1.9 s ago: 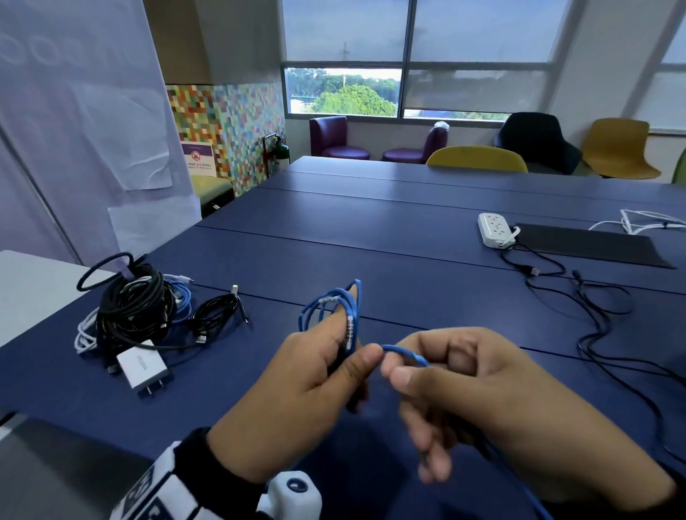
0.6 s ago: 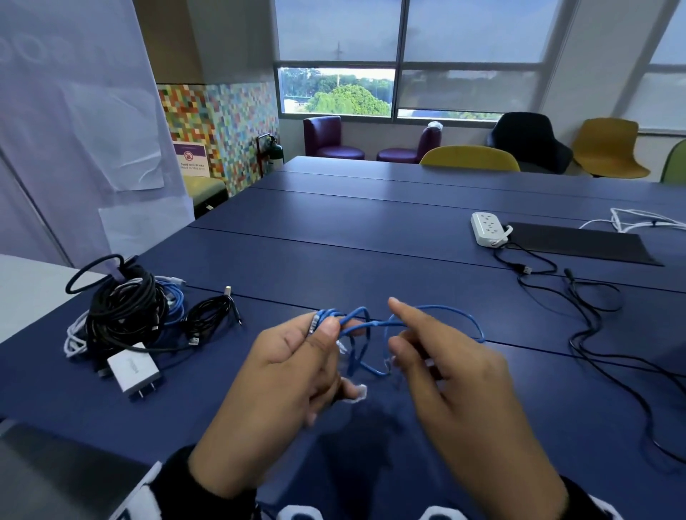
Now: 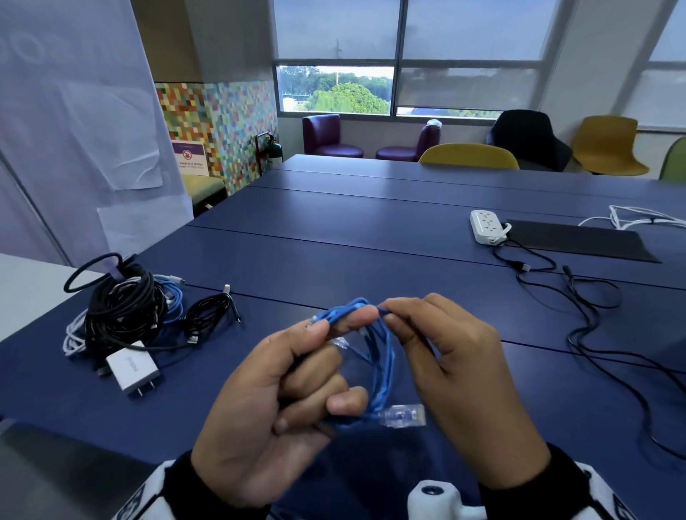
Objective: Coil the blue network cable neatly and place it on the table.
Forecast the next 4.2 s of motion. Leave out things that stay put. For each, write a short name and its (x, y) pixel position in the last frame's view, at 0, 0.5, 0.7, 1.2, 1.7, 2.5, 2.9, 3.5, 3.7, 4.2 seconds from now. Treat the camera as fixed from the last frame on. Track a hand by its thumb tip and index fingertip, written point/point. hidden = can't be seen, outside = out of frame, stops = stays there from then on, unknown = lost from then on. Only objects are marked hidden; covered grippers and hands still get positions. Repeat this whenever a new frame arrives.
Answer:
blue network cable: (377, 354) (298, 288) (272, 289) (357, 320) (380, 353) (367, 357) (362, 369) (368, 360) (363, 357) (352, 337)
left hand: (332, 323)/(380, 317) (252, 267)/(285, 238) (283, 265)/(287, 240) (385, 354)/(383, 344) (361, 313)/(395, 385) (339, 298)/(350, 354) (328, 305)/(347, 338) (350, 328)/(368, 317) (347, 330)/(363, 316) (331, 309)/(344, 306)
right hand: (390, 316)/(374, 306) (353, 384)/(361, 392) (350, 383)/(360, 403) (403, 311)/(380, 315) (396, 304)/(361, 284) (362, 357)/(369, 355) (339, 370)/(341, 335) (377, 320)/(364, 321) (377, 319)/(361, 311) (396, 325)/(368, 351)

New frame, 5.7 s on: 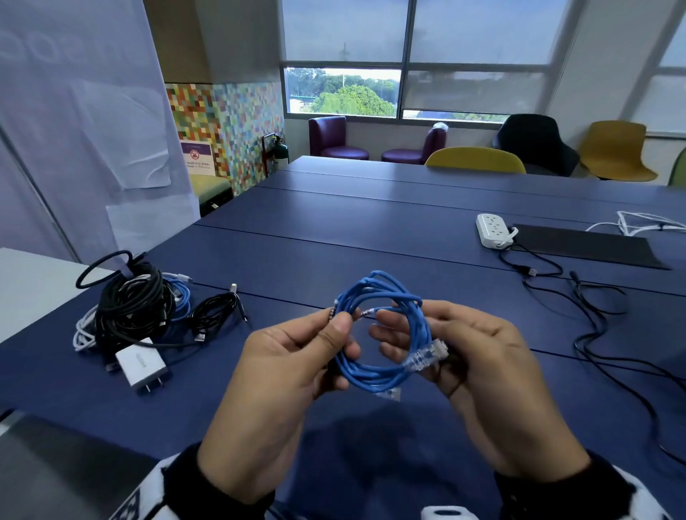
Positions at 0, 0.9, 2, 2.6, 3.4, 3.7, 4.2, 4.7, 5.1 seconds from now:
blue network cable: (377, 332) (379, 349) (326, 321) (357, 329) (372, 380) (354, 400) (374, 395) (375, 390) (379, 375)
left hand: (349, 323)/(368, 317) (349, 337)/(360, 357) (301, 293)/(315, 268) (394, 348)/(385, 376) (335, 312)/(359, 354) (356, 326)/(328, 371) (358, 348)/(349, 385) (347, 302)/(378, 331) (372, 357)/(359, 316)
right hand: (419, 320)/(393, 321) (393, 353)/(387, 332) (379, 365)/(367, 342) (368, 364)/(350, 361) (389, 359)/(364, 328) (396, 360)/(360, 329) (398, 383)/(367, 372) (388, 353)/(364, 350) (399, 338)/(386, 340)

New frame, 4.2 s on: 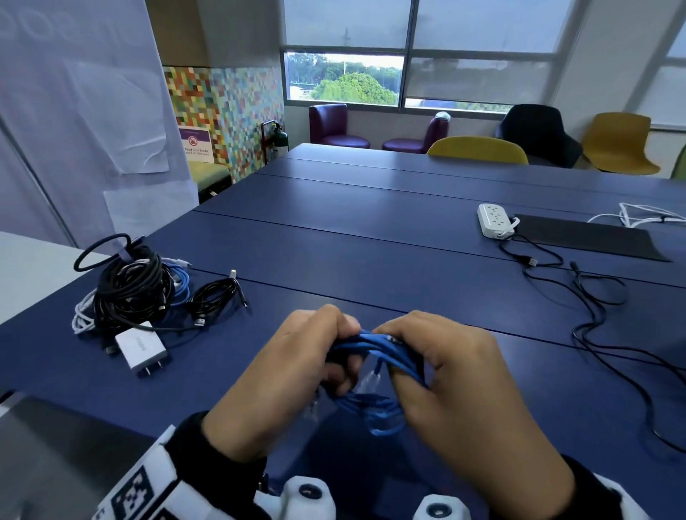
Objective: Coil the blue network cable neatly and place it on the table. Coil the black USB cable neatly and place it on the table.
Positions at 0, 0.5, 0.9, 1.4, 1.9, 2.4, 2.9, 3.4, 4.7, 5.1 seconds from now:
blue network cable: (375, 375) (376, 373) (378, 358) (376, 333) (321, 327) (196, 296) (162, 316) (171, 320) (191, 315) (191, 315)
black USB cable: (592, 311) (592, 311) (592, 311) (592, 311) (592, 311) (592, 311) (592, 311) (592, 311) (512, 270) (477, 226)
left hand: (359, 331)/(350, 368) (348, 286)/(379, 316) (373, 340)/(360, 300) (356, 326)/(360, 289) (311, 313)/(317, 307) (185, 283)/(177, 279) (172, 292)/(162, 285) (188, 292)/(157, 281) (328, 327)/(307, 335) (412, 303)/(404, 239)
right hand: (399, 367)/(367, 356) (389, 337)/(365, 333) (400, 322)/(387, 325) (406, 307)/(399, 309) (398, 340)/(367, 345) (353, 357)/(319, 309) (354, 332)/(321, 316) (375, 339)/(353, 336) (504, 262)/(508, 272) (467, 215)/(466, 228)

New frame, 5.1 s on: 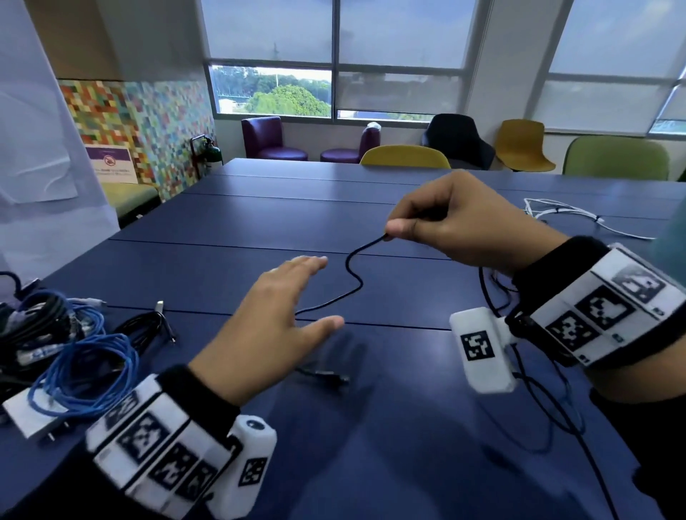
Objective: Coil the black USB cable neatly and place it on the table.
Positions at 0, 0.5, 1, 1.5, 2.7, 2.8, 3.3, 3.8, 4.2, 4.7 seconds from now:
black USB cable: (391, 236) (420, 172) (359, 286) (343, 339) (365, 324) (339, 341) (251, 361) (280, 365) (316, 385) (321, 377)
left hand: (343, 316)/(330, 253) (290, 298)/(283, 328) (170, 231)/(194, 208) (208, 254)/(213, 236) (323, 396)/(364, 378) (316, 377)/(359, 366) (248, 322)/(277, 287) (301, 362)/(305, 301) (327, 383)/(371, 365) (310, 368)/(354, 367)
right hand: (383, 225)/(384, 238) (466, 150)/(457, 163) (415, 286)/(415, 294) (414, 347)/(410, 364) (396, 300)/(390, 313) (379, 314)/(374, 331) (329, 408)/(349, 421) (311, 436)/(337, 442) (332, 380)/(343, 373) (355, 339)/(337, 336)

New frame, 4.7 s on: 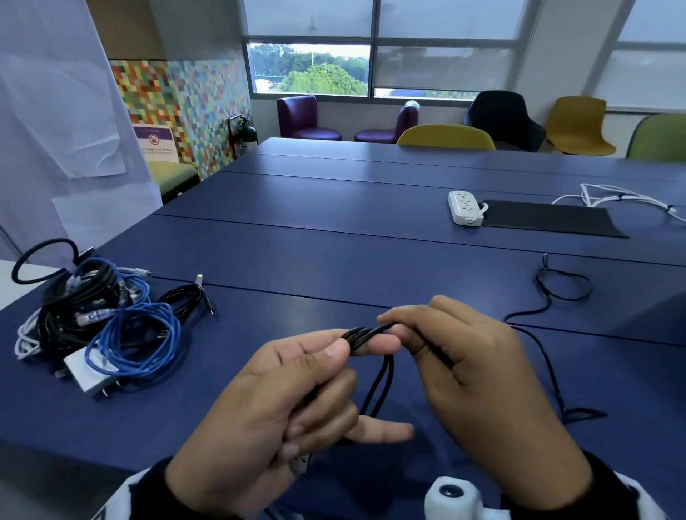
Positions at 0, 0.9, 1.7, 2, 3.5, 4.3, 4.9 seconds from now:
black USB cable: (367, 359) (302, 341) (359, 362) (373, 362) (364, 349) (318, 309) (305, 320)
left hand: (350, 349)/(395, 352) (297, 303)/(317, 280) (365, 349)/(400, 373) (355, 340)/(401, 351) (366, 340)/(404, 349) (273, 278)/(324, 263) (314, 293)/(308, 252)
right hand: (398, 322)/(378, 319) (359, 405)/(397, 419) (376, 335)/(383, 342) (402, 314)/(371, 295) (404, 307)/(395, 304) (381, 360)/(399, 367) (352, 395)/(386, 403)

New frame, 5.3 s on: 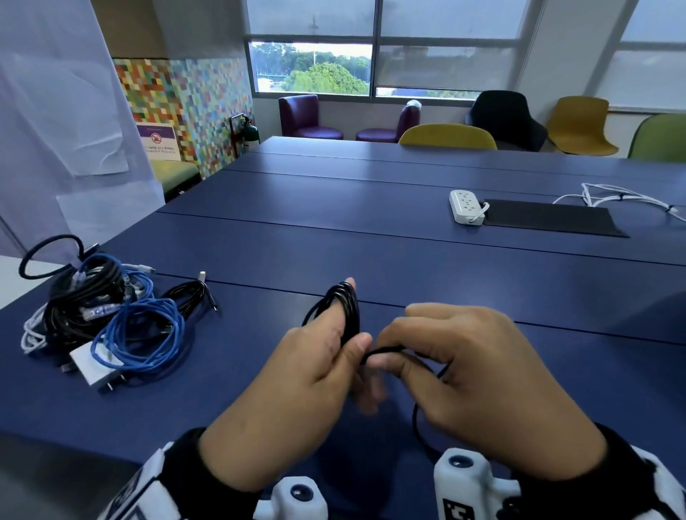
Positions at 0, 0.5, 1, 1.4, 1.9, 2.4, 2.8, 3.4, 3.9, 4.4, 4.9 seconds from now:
black USB cable: (343, 313) (308, 312) (312, 314) (334, 336) (345, 329) (353, 337) (362, 344) (345, 340) (303, 335) (290, 308) (312, 322)
left hand: (369, 328)/(383, 293) (347, 317)/(351, 292) (276, 271)/(325, 271) (291, 282)/(289, 317) (304, 291)/(300, 328) (320, 300)/(327, 344) (332, 311)/(355, 333) (311, 302)/(326, 340) (271, 293)/(281, 319) (261, 273)/(294, 258) (315, 290)/(343, 295)
right hand: (373, 358)/(385, 369) (440, 309)/(451, 329) (410, 337)/(411, 354) (394, 339)/(403, 350) (364, 342)/(330, 336) (363, 340)/(353, 362) (367, 353)/(377, 286) (360, 366)/(352, 375) (414, 353)/(380, 356) (395, 370)/(370, 359) (374, 378)/(354, 368)

